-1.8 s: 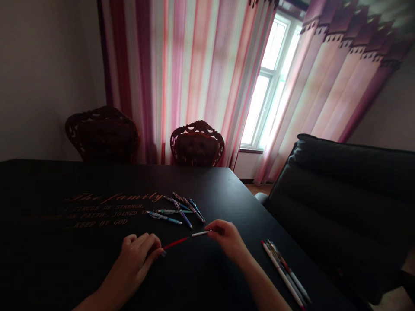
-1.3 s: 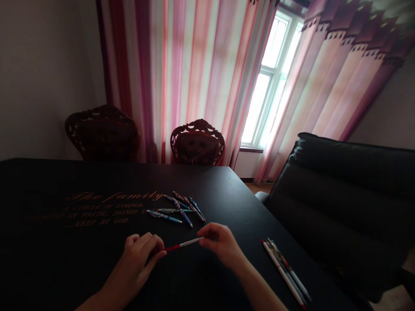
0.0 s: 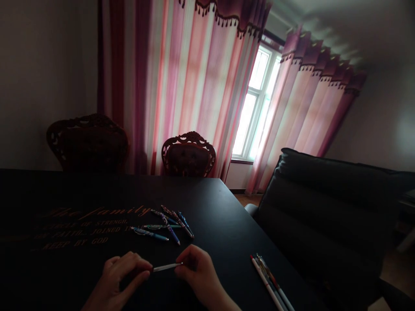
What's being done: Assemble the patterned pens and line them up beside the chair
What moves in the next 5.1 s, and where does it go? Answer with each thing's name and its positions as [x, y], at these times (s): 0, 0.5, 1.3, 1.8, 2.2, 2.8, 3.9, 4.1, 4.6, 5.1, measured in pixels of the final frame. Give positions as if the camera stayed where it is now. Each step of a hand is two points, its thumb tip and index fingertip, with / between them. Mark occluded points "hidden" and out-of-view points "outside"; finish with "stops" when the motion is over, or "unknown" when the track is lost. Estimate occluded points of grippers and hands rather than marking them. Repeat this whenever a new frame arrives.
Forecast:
red and white pen: [161, 268] [159, 268] [158, 269] [168, 251] [162, 261] [159, 271] [157, 268] [159, 273] [157, 263] [156, 268]
left hand: [152, 274]/[152, 271] [149, 272]/[149, 270] [150, 275]/[154, 260] [138, 262]/[141, 260] [141, 266]/[143, 264] [148, 278]/[151, 275] [149, 276]/[150, 273] [151, 274]/[153, 271] [137, 252]/[153, 257] [137, 252]/[149, 263]
right hand: [176, 270]/[178, 264] [174, 273]/[176, 265] [175, 267]/[176, 266] [189, 252]/[189, 252] [186, 258]/[186, 256] [182, 258]/[183, 272] [176, 266]/[177, 267] [174, 272]/[175, 269] [175, 267]/[176, 271] [173, 275]/[174, 276]

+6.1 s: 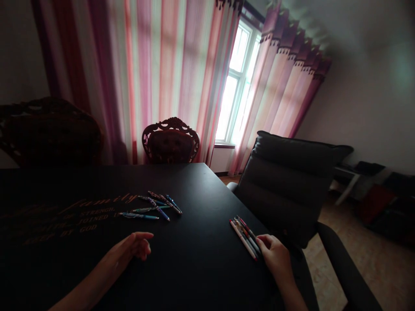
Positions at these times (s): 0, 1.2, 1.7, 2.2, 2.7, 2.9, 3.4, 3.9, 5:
red and white pen: [248, 232] [241, 229] stops
blue patterned pen: [160, 210] [157, 209] [153, 240] [153, 242] [152, 243] [152, 244] [146, 245] [147, 241] [148, 239]
blue pen grip: hidden hidden [167, 234] [166, 235] [165, 237] [167, 236] [177, 226] [174, 233] [156, 250]
left hand: [137, 232]/[152, 237] [137, 244]/[145, 234] [146, 250]/[149, 249] [147, 248]/[150, 248] [147, 248]/[151, 249] [147, 249]/[151, 249] [143, 249]/[147, 243] [149, 252]/[148, 249] [152, 265]/[162, 244]
right hand: [259, 239]/[256, 240] [172, 208]/[172, 214] [171, 220]/[179, 239] [171, 224]/[175, 238] [168, 231]/[170, 233] [169, 232]/[169, 231] [185, 213]/[187, 217] [172, 234]/[173, 231] [157, 254]/[156, 247]

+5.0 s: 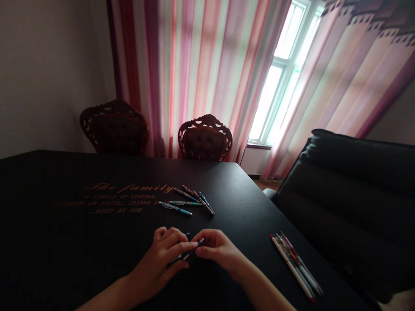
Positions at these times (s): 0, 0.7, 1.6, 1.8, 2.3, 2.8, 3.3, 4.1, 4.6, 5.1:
blue pen grip: [193, 249] [189, 261] [188, 266] [188, 263] [190, 262] [188, 268] [188, 268] [189, 246] [188, 253] [186, 266]
translucent pen tip tube: hidden hidden hidden hidden hidden hidden [193, 253] [197, 239] [217, 220] [211, 233]
left hand: [189, 264]/[200, 245] [194, 285]/[196, 250] [190, 275]/[191, 260] [186, 267]/[187, 268] [193, 278]/[193, 256] [185, 277]/[190, 261] [180, 276]/[189, 261] [186, 249]/[190, 247] [183, 252]/[188, 251] [180, 240]/[182, 237]
right hand: [195, 255]/[193, 245] [191, 254]/[192, 257] [189, 256]/[188, 263] [192, 247]/[188, 258] [194, 245]/[192, 246] [191, 247]/[194, 250] [192, 243]/[196, 247] [199, 237]/[201, 237] [222, 223]/[221, 219] [219, 230]/[217, 229]

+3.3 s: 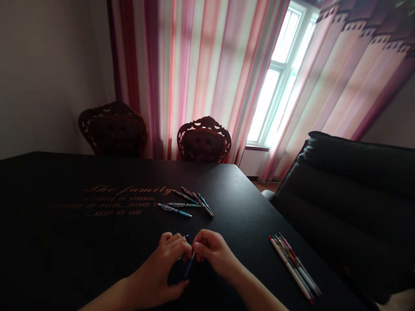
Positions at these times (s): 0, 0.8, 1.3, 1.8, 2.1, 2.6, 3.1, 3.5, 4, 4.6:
blue pen grip: [188, 270] [189, 248] [188, 255] [186, 269] [186, 269] [186, 240] [185, 238] [185, 240] [185, 241] [183, 238]
translucent pen tip tube: [193, 256] [197, 241] [216, 222] [210, 235] [210, 234] [205, 226] [197, 238] [198, 238] [198, 240] [197, 233]
left hand: [180, 278]/[189, 264] [186, 252]/[190, 249] [183, 255]/[188, 254] [180, 243]/[182, 239] [183, 249]/[183, 244] [182, 247]/[184, 245] [183, 242]/[182, 241] [182, 243]/[182, 243] [182, 237]/[179, 240] [180, 235]/[176, 239]
right hand: [192, 245]/[196, 250] [199, 240]/[201, 239] [221, 224]/[220, 221] [218, 232]/[217, 231] [219, 239]/[217, 236] [214, 233]/[213, 231] [206, 242]/[205, 241] [207, 241]/[206, 239] [206, 235]/[206, 232] [207, 233]/[208, 230]

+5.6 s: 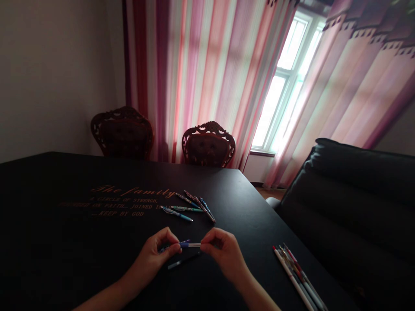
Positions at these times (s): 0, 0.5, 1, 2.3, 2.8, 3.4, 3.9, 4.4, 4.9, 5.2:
blue patterned pen: [184, 242] [184, 242] [184, 242] [184, 242] [184, 242] [184, 242] [181, 243] [176, 237] [171, 230] [173, 228]
blue pen grip: [184, 244] [186, 253] [187, 255] [216, 229] [214, 233] [198, 247] [207, 232] [214, 225] [205, 234] [209, 230]
thin pen refill: [185, 259] [185, 259] hidden [192, 249] [190, 242] [186, 248] [194, 228] [201, 219] [190, 232] [195, 227]
left hand: [182, 244]/[178, 250] [184, 253]/[179, 257] [184, 255]/[178, 260] [177, 251]/[180, 253] [178, 247]/[177, 249] [180, 250]/[178, 249] [175, 243]/[175, 239] unknown
right hand: [200, 246]/[203, 246] [194, 253]/[199, 253] [190, 256]/[197, 256] [219, 226]/[219, 228] [218, 229]/[217, 229] [202, 252]/[200, 245] [211, 236]/[209, 232] [217, 229]/[214, 226] [210, 233]/[207, 232] [214, 230]/[212, 228]

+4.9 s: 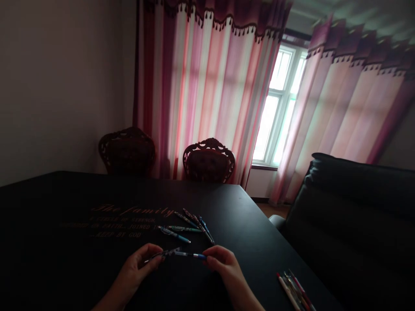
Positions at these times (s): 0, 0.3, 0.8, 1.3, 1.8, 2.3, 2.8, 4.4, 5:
blue patterned pen: [167, 253] [170, 251] [174, 262] [176, 266] [176, 264] [177, 267] [176, 267] [177, 261] [173, 262]
blue pen grip: [202, 257] [206, 252] [201, 258] [194, 264] [193, 264] [194, 267] [192, 267] [192, 261] [189, 269]
left hand: [163, 257]/[163, 255] [159, 253]/[161, 251] [164, 261]/[165, 260] [167, 265]/[167, 264] [167, 266]/[166, 265] [167, 267]/[167, 266] [167, 268]/[167, 267] [160, 254]/[163, 253] [153, 244]/[161, 249]
right hand: [207, 257]/[205, 255] [211, 253]/[210, 251] [205, 258]/[204, 256] [198, 269]/[199, 262] [197, 264]/[199, 267] [200, 261]/[203, 279] [199, 261]/[203, 278] [198, 264]/[199, 266] [193, 275]/[193, 274]

